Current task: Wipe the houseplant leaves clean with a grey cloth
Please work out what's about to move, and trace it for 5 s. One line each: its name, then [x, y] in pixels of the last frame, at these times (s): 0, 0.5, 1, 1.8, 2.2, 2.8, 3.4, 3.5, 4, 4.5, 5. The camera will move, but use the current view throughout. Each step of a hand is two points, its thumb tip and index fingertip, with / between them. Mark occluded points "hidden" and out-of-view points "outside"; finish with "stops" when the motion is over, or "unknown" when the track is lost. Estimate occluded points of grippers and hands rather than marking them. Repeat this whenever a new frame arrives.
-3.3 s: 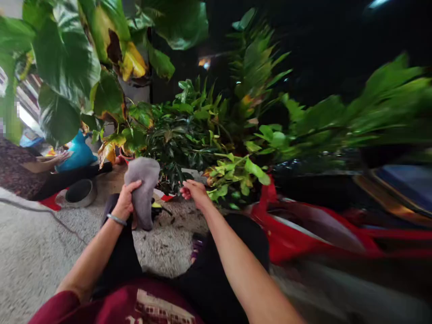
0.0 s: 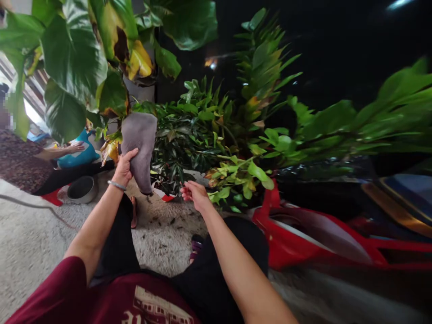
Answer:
grey cloth: [140, 148] [138, 155] [149, 180] [150, 150] [157, 180] [170, 184] [166, 175] [166, 145] [164, 187] [159, 198] [156, 189]
left hand: [138, 153]/[136, 150] [137, 156]/[133, 154] [148, 177]/[145, 173] [150, 158]/[147, 156] [160, 171]/[155, 167] [167, 180]/[168, 176] [163, 174]/[163, 169] [160, 150]/[160, 148] [159, 185]/[161, 180] [159, 195]/[159, 191] [155, 185]/[154, 183]

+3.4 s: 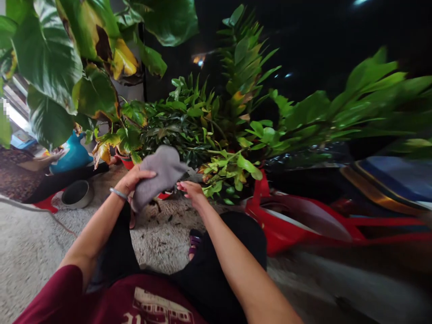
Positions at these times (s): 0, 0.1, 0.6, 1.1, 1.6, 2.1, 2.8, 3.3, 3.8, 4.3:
grey cloth: [159, 175] [157, 145] [157, 186] [153, 198] [150, 189] [138, 159] [135, 186] [132, 152] [138, 156] [143, 167]
left hand: [155, 173]/[156, 169] [151, 150]/[150, 147] [152, 185]/[154, 180] [153, 195]/[153, 191] [149, 185]/[148, 183] [138, 163]/[136, 162] [136, 181]/[133, 181] [132, 160]/[128, 159] [138, 162]/[133, 159] [138, 177]/[135, 170]

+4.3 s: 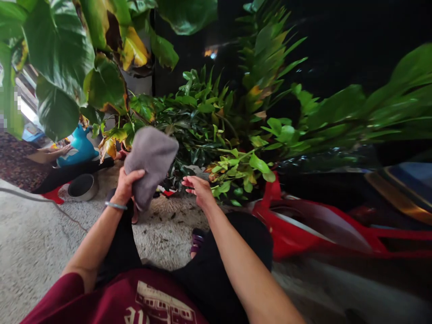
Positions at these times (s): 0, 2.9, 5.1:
grey cloth: [150, 163] [164, 211] [140, 183]
left hand: [144, 172]/[141, 166] [167, 210]/[166, 204] [137, 189]/[140, 185]

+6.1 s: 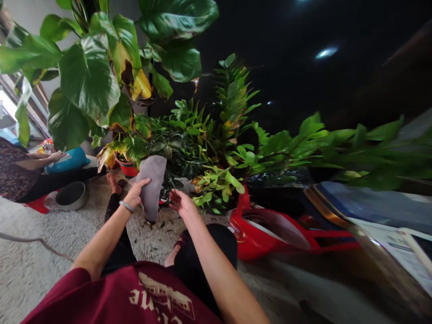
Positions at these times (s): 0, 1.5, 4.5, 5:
grey cloth: hidden [186, 193] [156, 185] [162, 207]
right hand: [174, 190]/[173, 191] [191, 184]/[189, 182] [154, 176]/[154, 173] [157, 194]/[157, 191]

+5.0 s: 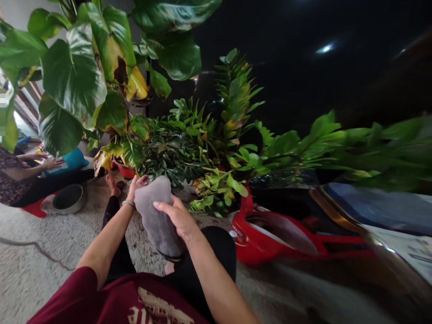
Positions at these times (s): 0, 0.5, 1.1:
grey cloth: [159, 217] [163, 225] [167, 234]

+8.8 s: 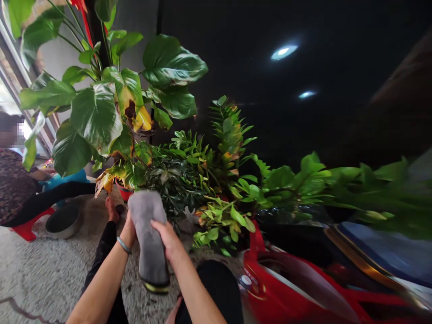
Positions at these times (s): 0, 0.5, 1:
grey cloth: [151, 238] [154, 207] [161, 199]
right hand: [149, 221]/[149, 220] [154, 202]/[154, 202] [160, 198]/[161, 196]

